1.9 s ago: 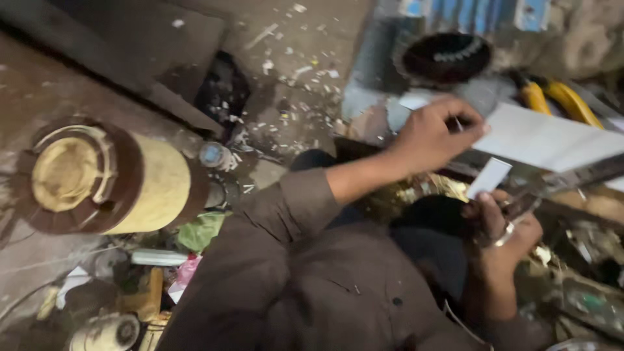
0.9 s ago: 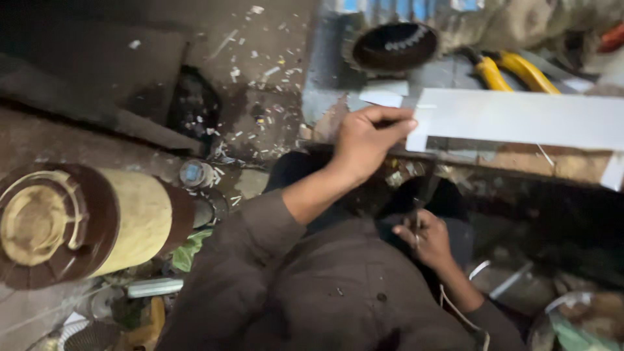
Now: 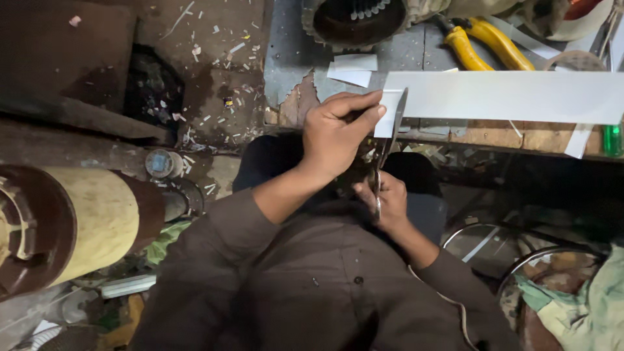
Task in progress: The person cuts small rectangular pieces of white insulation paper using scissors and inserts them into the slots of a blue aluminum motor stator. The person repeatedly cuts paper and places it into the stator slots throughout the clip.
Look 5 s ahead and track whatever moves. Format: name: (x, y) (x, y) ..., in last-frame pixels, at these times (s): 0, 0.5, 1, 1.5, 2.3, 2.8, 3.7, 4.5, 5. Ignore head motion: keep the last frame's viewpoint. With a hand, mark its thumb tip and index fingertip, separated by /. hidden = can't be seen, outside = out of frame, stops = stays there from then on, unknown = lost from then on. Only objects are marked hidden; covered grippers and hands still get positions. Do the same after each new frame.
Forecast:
large metal scissors: (386, 148) (389, 147) (393, 144) (485, 113) (517, 115) (470, 116) (387, 161) (388, 147) (391, 141)
long white insulation paper strip: (507, 97) (498, 103) (500, 106) (516, 120) (538, 109) (520, 109) (508, 85) (491, 97) (490, 102)
small creased white paper template: (388, 113) (388, 105) (391, 105) (429, 128) (440, 121) (404, 129) (393, 110) (387, 118) (389, 107)
left hand: (380, 110)/(377, 95) (382, 101)/(380, 82) (385, 102)/(382, 80) (396, 93)/(383, 72) (416, 106)/(410, 104) (395, 129)/(390, 118) (387, 104)/(382, 86) (383, 113)/(379, 96) (386, 100)/(382, 80)
right hand: (354, 185)/(369, 193) (356, 187)/(371, 192) (363, 183)/(374, 191) (430, 148)/(429, 145) (445, 140)/(443, 144) (411, 144)/(412, 145) (361, 205)/(376, 195) (353, 182)/(368, 187) (354, 181)/(369, 186)

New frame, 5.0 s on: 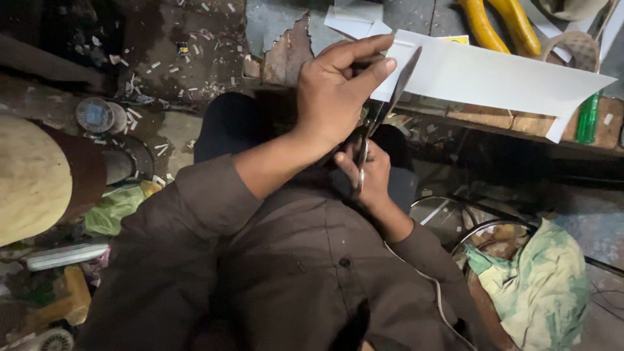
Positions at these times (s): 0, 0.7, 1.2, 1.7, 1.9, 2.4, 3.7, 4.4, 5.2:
large metal scissors: (380, 112) (401, 99) (489, 86) (495, 103) (494, 98) (505, 92) (371, 155) (366, 127) (371, 115)
long white insulation paper strip: (497, 80) (505, 57) (505, 57) (525, 76) (521, 83) (522, 86) (499, 57) (491, 63) (479, 72)
small creased white paper template: (392, 73) (384, 78) (415, 110) (432, 112) (427, 112) (434, 109) (380, 85) (376, 90) (377, 73)
small white paper piece: hidden (388, 45) (381, 29) hidden hidden hidden (362, 33) stops
left hand: (390, 65)/(388, 38) (386, 69)/(380, 49) (408, 41)/(390, 5) (422, 59)/outside (421, 62)/(415, 12) (451, 44)/(435, 21) (372, 78)/(371, 66) (370, 80)/(369, 69) (371, 65)/(371, 48)
right hand: (337, 154)/(351, 160) (359, 141)/(366, 144) (412, 118)/(418, 118) (427, 119)/(428, 125) (425, 120)/(427, 122) (428, 117)/(433, 117) (345, 185)/(362, 180) (331, 162)/(349, 162) (334, 158)/(348, 159)

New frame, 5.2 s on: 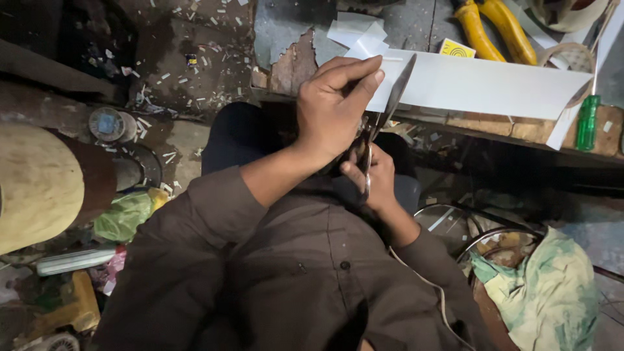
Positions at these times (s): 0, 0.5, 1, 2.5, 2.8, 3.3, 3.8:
large metal scissors: (378, 125) (377, 122) (456, 74) (444, 146) (377, 160) (379, 151) hidden
long white insulation paper strip: (483, 85) (479, 82) (480, 112) (527, 76) (526, 82) (523, 85) (534, 81)
small creased white paper template: (385, 85) (378, 85) (407, 111) (406, 94) (405, 90) (407, 98) (414, 102)
left hand: (380, 77)/(380, 61) (374, 74)/(371, 52) (391, 80)/(380, 64) (397, 90)/(394, 81) (397, 83)/(395, 70) (400, 91)/(396, 75) (406, 87)/(405, 75)
right hand: (342, 166)/(356, 167) (343, 162)/(352, 169) (410, 125)/(409, 122) (397, 159)/(417, 157) (356, 195)/(377, 188) (351, 188)/(374, 183) (352, 181)/(373, 178)

